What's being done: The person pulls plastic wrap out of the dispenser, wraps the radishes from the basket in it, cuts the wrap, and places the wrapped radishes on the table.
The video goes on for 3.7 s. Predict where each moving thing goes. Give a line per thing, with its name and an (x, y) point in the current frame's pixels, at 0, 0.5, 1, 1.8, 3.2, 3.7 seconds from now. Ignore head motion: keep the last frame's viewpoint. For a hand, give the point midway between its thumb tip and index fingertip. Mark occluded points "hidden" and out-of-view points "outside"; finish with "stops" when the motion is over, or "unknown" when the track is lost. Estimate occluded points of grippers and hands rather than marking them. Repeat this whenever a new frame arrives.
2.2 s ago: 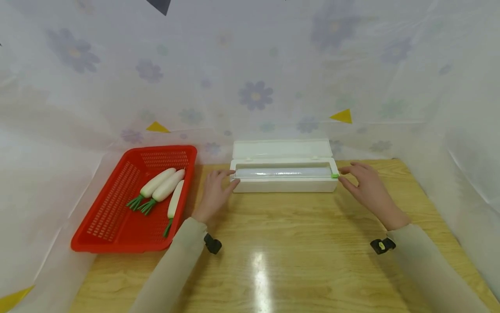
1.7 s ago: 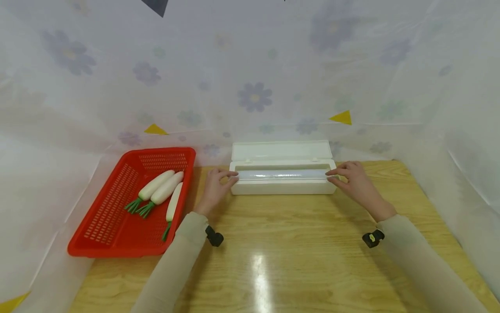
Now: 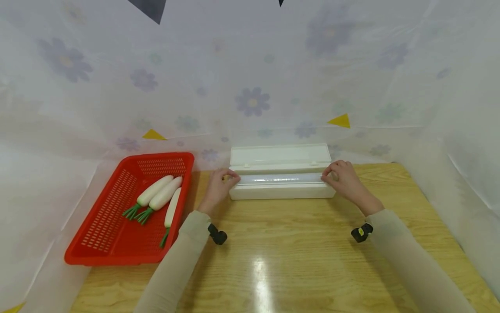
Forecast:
clear plastic wrap sheet: (280, 181) (281, 180) (281, 179) (281, 175) (281, 165) (282, 160)
left hand: (241, 177) (241, 175) (242, 176) (238, 171) (231, 152) (228, 144)
right hand: (325, 178) (326, 174) (327, 174) (329, 167) (337, 146) (341, 138)

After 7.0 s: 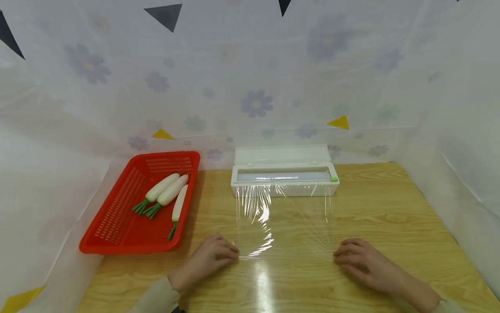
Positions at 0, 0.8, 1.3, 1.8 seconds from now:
right hand: (342, 266) (339, 254) stops

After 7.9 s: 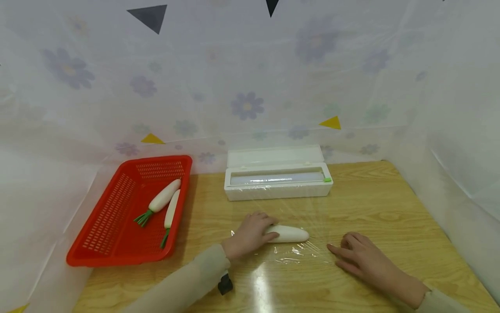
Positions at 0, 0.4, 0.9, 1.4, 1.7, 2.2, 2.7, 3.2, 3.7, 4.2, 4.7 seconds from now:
white radish with green stem: (281, 234) (281, 237) (282, 234) (281, 226) (281, 220) (284, 238) (281, 241) stops
left hand: (282, 230) (281, 234) (282, 235) (281, 226) (280, 221) (286, 237) (264, 239) (250, 259) (247, 261) (246, 253) (250, 250)

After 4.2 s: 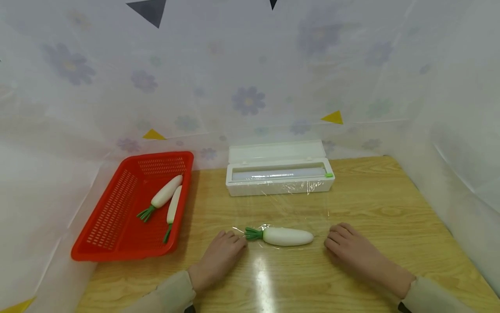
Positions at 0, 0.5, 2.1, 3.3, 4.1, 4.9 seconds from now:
clear plastic wrap sheet: (283, 217) (283, 216) (284, 211) (283, 210) (283, 206) (282, 204)
white radish with green stem: (282, 237) (282, 237) (283, 226) (284, 227) (284, 221) (282, 214)
left hand: (248, 249) (251, 246) (249, 224) (279, 227) (281, 223) (277, 215)
right hand: (328, 249) (330, 244) (329, 226) (301, 235) (297, 221) (298, 214)

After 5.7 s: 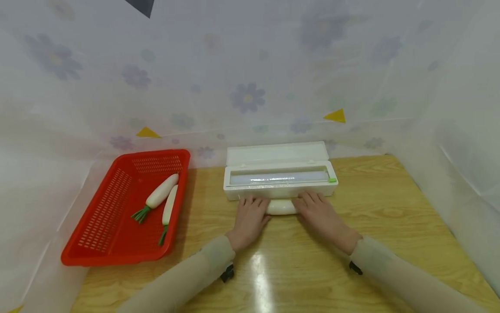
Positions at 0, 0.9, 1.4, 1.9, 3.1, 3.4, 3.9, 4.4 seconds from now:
white radish with green stem: (280, 207) (279, 204) (280, 203) (279, 204) (268, 204) stops
left hand: (273, 208) (273, 204) (271, 205) (270, 204) (324, 184) (337, 178) (336, 178) (332, 179)
right hand: (298, 207) (299, 204) (298, 203) (301, 200) (330, 181) stops

